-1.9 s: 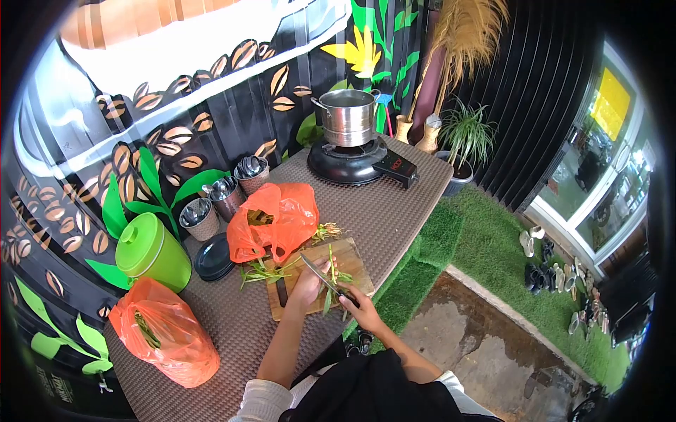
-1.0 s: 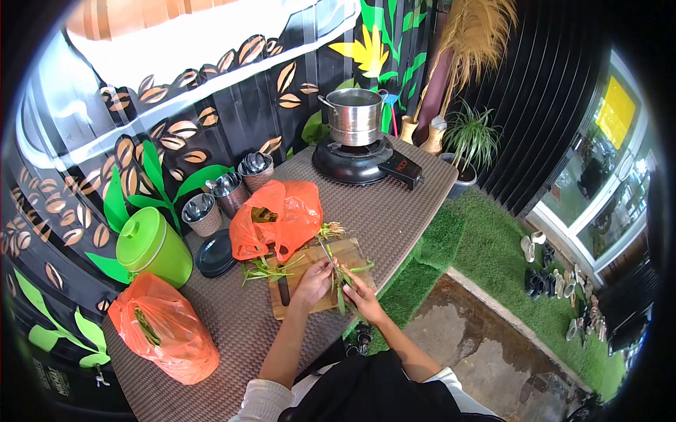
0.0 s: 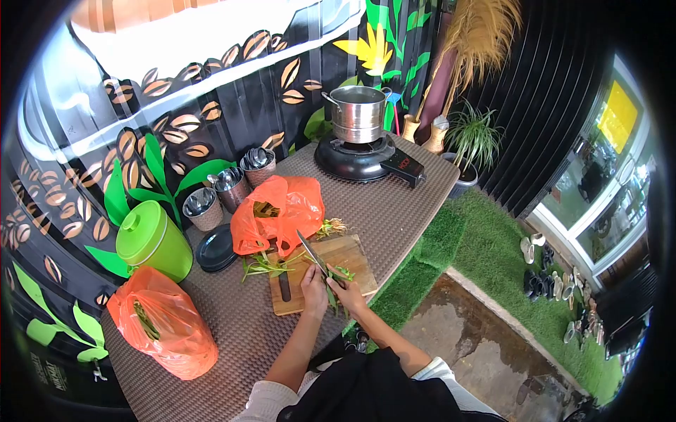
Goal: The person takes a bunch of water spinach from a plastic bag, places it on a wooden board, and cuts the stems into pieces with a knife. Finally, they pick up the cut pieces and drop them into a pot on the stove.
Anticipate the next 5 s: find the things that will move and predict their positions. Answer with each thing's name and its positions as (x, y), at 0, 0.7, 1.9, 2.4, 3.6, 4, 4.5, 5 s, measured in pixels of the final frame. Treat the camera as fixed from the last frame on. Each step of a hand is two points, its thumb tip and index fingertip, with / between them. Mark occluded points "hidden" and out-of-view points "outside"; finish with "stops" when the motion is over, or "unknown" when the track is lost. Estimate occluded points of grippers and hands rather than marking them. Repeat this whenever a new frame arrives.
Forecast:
black-handled kitchen knife: (321, 266) (343, 263) (331, 268) (327, 272) (355, 257) (331, 266) (333, 257) (327, 257)
leafy water spinach stalks: (332, 276) (307, 272) (323, 277) (326, 280) (320, 270) (332, 271) stops
left hand: (318, 265)/(321, 259) (287, 252)/(290, 250) (314, 253)/(311, 251) (316, 255)/(316, 254) (314, 250)/(308, 246) (327, 258)/(323, 253) (333, 261)/(332, 256) (326, 262)/(324, 259)
right hand: (328, 277)/(329, 262) (351, 260)/(349, 270) (346, 272)/(341, 286) (337, 280)/(332, 267) (361, 259)/(353, 259) (340, 274)/(334, 262) (342, 269)/(342, 249) (334, 269)/(336, 251)

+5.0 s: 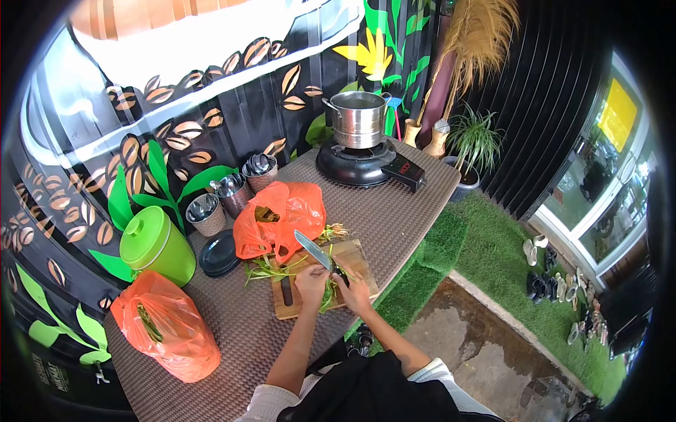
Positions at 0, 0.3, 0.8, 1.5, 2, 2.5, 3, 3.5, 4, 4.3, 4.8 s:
black-handled kitchen knife: (327, 262) (338, 253) (339, 263) (335, 275) (335, 269) (333, 268) (339, 270) (335, 280) (330, 276) stops
leafy water spinach stalks: (331, 279) (325, 282) (317, 270) (325, 268) (325, 268) (323, 266) (327, 273) (329, 276) (335, 276) stops
left hand: (327, 267)/(325, 264) (323, 268)/(318, 267) (305, 255)/(307, 257) (305, 254)/(304, 256) (323, 260)/(311, 253) (322, 259)/(313, 252) (324, 266)/(319, 263) (329, 268)/(327, 264) (333, 265)/(332, 264) (328, 270)/(333, 264) (327, 270)/(335, 265)
right hand: (335, 274)/(337, 255) (342, 262)/(346, 244) (348, 265)/(343, 277) (341, 279)/(335, 268) (342, 274)/(336, 266) (341, 267)/(334, 271) (352, 272)/(346, 272) (353, 287)/(343, 276) (349, 286)/(357, 257) (348, 286)/(345, 264) (347, 289)/(343, 269)

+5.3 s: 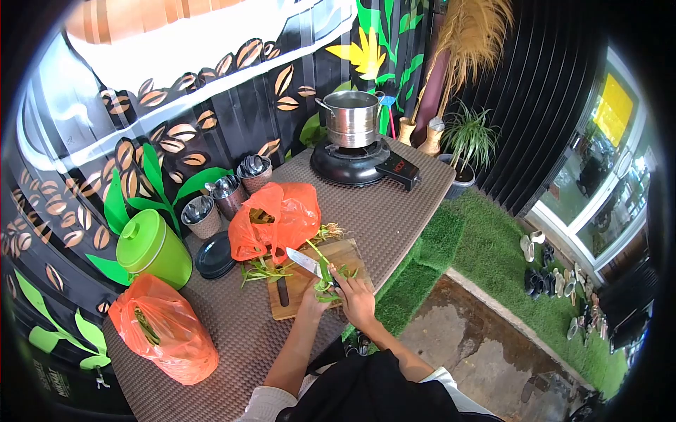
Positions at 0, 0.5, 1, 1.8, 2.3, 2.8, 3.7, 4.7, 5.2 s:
black-handled kitchen knife: (319, 269) (336, 268) (344, 263) (329, 267) (330, 267) (331, 265) (333, 274) (339, 267) (332, 257)
leafy water spinach stalks: (326, 274) (323, 273) (323, 270) (329, 267) (335, 274) (332, 268) (317, 271) (310, 264) (322, 266)
left hand: (322, 269)/(330, 263) (318, 265)/(324, 262) (310, 260)/(313, 260) (321, 261)/(321, 257) (322, 263)/(322, 253) (324, 262)/(320, 254) (297, 260)/(295, 257) (299, 260)/(295, 257) (308, 259)/(304, 255)
right hand: (339, 288)/(336, 267) (347, 278)/(345, 264) (358, 272)/(354, 280) (346, 279)/(337, 271) (339, 282)/(339, 261) (338, 277)/(335, 260) (344, 274)/(333, 278) (349, 269)/(337, 269) (340, 274)/(344, 257)

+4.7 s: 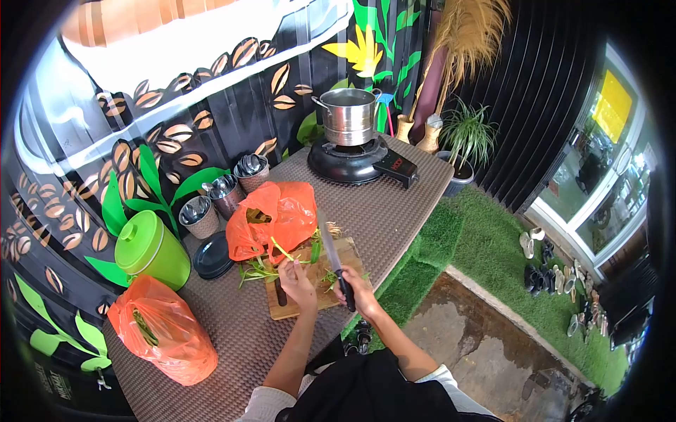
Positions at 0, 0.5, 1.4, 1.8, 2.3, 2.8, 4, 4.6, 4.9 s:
leafy water spinach stalks: (307, 264) (319, 265) (319, 268) (318, 269) (325, 269) (321, 268) (309, 265) (317, 267) (310, 267)
left hand: (295, 260)/(292, 256) (304, 258)/(301, 255) (305, 262)/(301, 259) (303, 265)/(300, 263) (315, 274)/(314, 268) (312, 273)/(312, 267) (297, 259)/(294, 256) stops
right hand: (346, 268)/(334, 268) (337, 273)/(341, 256) (340, 270)/(343, 264) (343, 265)/(337, 264) (335, 262)/(329, 263) (330, 258)/(326, 262) (339, 267)/(334, 257) (348, 261)/(346, 257) (342, 266)/(337, 272)

